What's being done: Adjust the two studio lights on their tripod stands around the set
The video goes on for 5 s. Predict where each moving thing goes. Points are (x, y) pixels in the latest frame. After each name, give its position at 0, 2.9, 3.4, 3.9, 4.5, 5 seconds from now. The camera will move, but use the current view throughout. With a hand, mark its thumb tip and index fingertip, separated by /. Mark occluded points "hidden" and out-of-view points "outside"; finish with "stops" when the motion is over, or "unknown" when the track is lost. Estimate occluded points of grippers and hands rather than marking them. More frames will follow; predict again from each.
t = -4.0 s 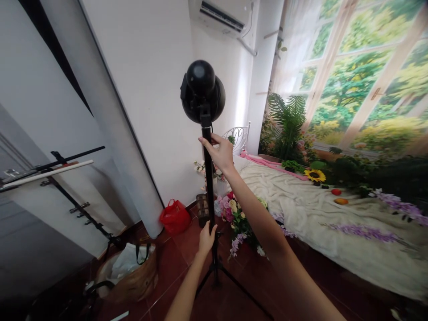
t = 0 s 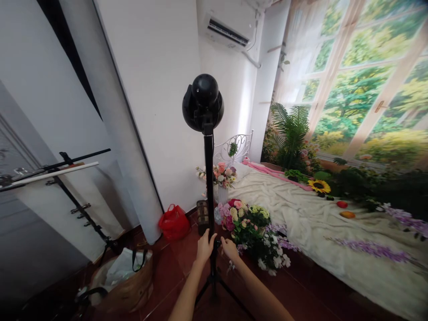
round black lamp on tripod stand: (209, 152) (237, 244) hidden hidden hidden hidden

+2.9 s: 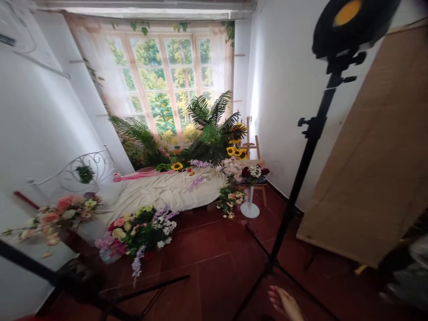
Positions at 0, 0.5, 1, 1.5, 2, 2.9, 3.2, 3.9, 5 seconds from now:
black LED studio light with red stripe on tripod stand: (328, 98) (328, 98) (339, 86) (341, 85) (342, 87) (345, 82) (338, 111) (326, 130) (334, 156)
right hand: (276, 288)/(272, 288) (322, 198)/(320, 203) (307, 202)/(313, 210) (307, 205)/(313, 209) (306, 204)/(314, 210) (311, 204)/(314, 213) (318, 216)/(315, 208) (316, 147)/(309, 144) (304, 178)/(301, 178)

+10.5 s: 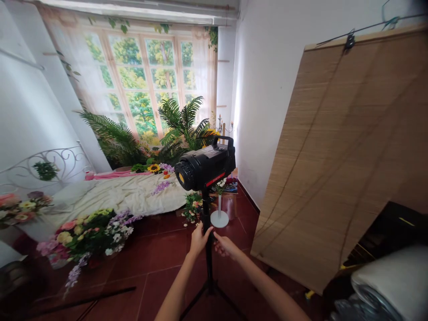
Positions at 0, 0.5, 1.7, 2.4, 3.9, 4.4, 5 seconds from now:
black LED studio light with red stripe on tripod stand: (205, 192) (205, 192) (201, 122) (200, 90) (197, 98) stops
left hand: (211, 228)/(209, 225) (210, 228)/(209, 224) (206, 181)/(206, 177) (213, 217)/(212, 220) (214, 217)/(210, 225) stops
right hand: (212, 232)/(214, 245) (208, 236)/(209, 223) (198, 171)/(204, 169) (195, 144)/(203, 146) unknown

